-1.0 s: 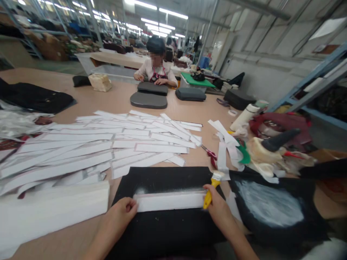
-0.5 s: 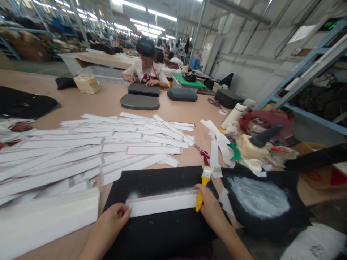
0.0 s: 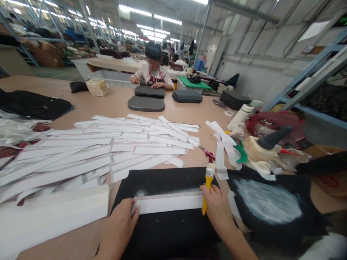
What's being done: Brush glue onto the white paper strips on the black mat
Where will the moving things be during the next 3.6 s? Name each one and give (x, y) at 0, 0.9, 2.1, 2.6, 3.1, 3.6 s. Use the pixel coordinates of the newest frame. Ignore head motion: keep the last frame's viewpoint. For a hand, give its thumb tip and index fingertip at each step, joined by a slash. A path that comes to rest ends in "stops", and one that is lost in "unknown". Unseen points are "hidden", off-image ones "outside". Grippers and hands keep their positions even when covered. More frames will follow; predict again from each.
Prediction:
yellow-handled glue brush: (208, 188) (233, 196) (167, 186) (215, 195) (222, 188) (241, 193)
left hand: (136, 207)/(135, 207) (152, 221)/(158, 210) (161, 226)/(166, 211) (181, 210)/(185, 207) (182, 208)/(186, 208) (182, 201)/(184, 205)
right hand: (207, 196)/(199, 189) (224, 192)/(223, 194) (165, 186)/(166, 186) (218, 190)/(216, 193) (221, 186)/(218, 187) (238, 197)/(232, 189)

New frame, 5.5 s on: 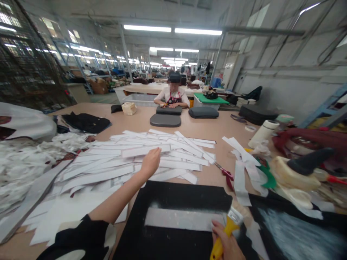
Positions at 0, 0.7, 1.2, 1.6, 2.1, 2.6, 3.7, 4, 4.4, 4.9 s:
yellow-handled glue brush: (227, 231) (171, 216) (164, 211) (227, 219) (185, 214) (142, 220) (121, 222) (159, 208) (229, 215) (230, 215)
white paper strip: (145, 151) (144, 159) stops
white-backed fabric strip: (145, 149) (144, 158) stops
white paper strip: hidden hidden hidden hidden hidden hidden hidden (133, 207) (183, 221) (188, 224)
left hand: (160, 157)/(163, 153) (156, 240)/(161, 230) (156, 239)/(160, 230) (156, 243)/(160, 232) (126, 220)/(127, 217) (113, 223)/(118, 220) unknown
right hand: (215, 239)/(211, 229) (167, 219)/(165, 212) (161, 210)/(164, 214) (229, 215)/(230, 216) (184, 220)/(179, 208) (143, 224)/(132, 222) (123, 229)/(115, 226) (139, 235)/(146, 210) (218, 224)/(218, 215) (221, 223)/(221, 214)

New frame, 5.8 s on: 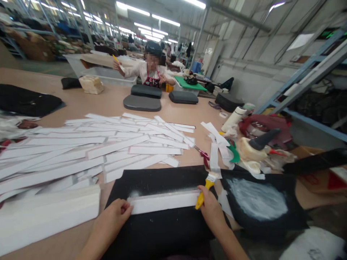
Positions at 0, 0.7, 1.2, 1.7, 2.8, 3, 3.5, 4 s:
yellow-handled glue brush: (206, 188) (174, 199) (209, 201) (136, 197) (209, 181) (209, 188) (225, 190) (226, 190)
left hand: (129, 206)/(127, 211) (144, 220)/(152, 211) (145, 222)/(152, 211) (156, 225)/(160, 212) (152, 220)/(159, 212) (178, 207)/(180, 208) (199, 197)/(199, 199) (198, 193)/(197, 197)
right hand: (206, 201)/(199, 188) (172, 201)/(168, 195) (215, 194)/(212, 194) (135, 199)/(136, 199) (202, 181)/(203, 184) (211, 186)/(209, 186) (225, 188)/(222, 188) (225, 191)/(221, 185)

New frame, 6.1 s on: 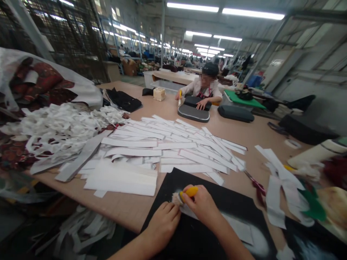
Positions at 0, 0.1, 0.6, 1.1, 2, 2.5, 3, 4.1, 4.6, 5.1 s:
yellow-handled glue brush: (185, 194) (192, 192) (265, 233) (224, 211) (155, 196) (154, 200) (154, 195) (261, 227) (253, 220) (261, 225)
white paper strip: hidden hidden hidden hidden (120, 179) (75, 158) outside (216, 220) (210, 219) (207, 216)
left hand: (178, 218)/(182, 213) (178, 217)/(182, 213) (176, 217)/(183, 214) (156, 196)/(158, 194) (110, 174)/(112, 177) unknown
right hand: (186, 190)/(186, 194) (187, 191)/(188, 196) (268, 228)/(266, 230) (221, 214)/(219, 202) (157, 201)/(150, 199) (156, 204)/(151, 202) (157, 201)/(150, 198) (249, 229)/(248, 218) (242, 226)/(242, 214) (252, 231)/(248, 216)

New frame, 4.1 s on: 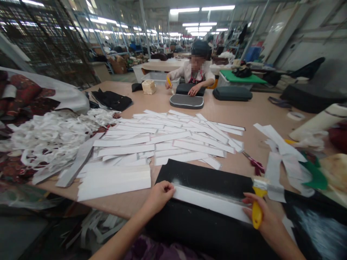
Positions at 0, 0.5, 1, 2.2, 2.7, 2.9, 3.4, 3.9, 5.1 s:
yellow-handled glue brush: (258, 203) (251, 198) (258, 202) (268, 218) (191, 186) (172, 175) (190, 173) (267, 207) (308, 225)
white paper strip: (211, 203) (207, 202) (204, 200) stops
left hand: (173, 189)/(172, 193) (171, 189)/(170, 193) (171, 189)/(169, 192) (181, 208)/(188, 201) (192, 215)/(197, 205) (194, 218)/(196, 205) (193, 217)/(197, 206) (185, 211)/(197, 204) (248, 210)/(248, 214)
right hand: (245, 207)/(245, 196) (240, 204)/(240, 194) (249, 208)/(244, 195) (273, 213)/(267, 212) (188, 186)/(187, 186) (169, 179)/(172, 181) (184, 175)/(186, 178) (263, 201)/(262, 204) (305, 221)/(294, 216)

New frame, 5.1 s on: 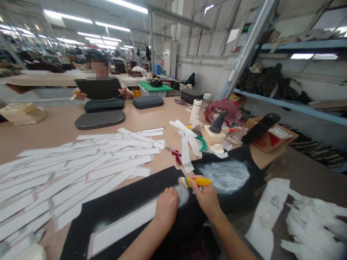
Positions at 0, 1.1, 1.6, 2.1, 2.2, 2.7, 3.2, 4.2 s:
yellow-handled glue brush: (195, 182) hidden hidden (115, 219) (97, 229) (93, 231) (176, 192) outside
white paper strip: (136, 222) hidden outside outside stops
white-backed fabric strip: (134, 220) hidden outside outside stops

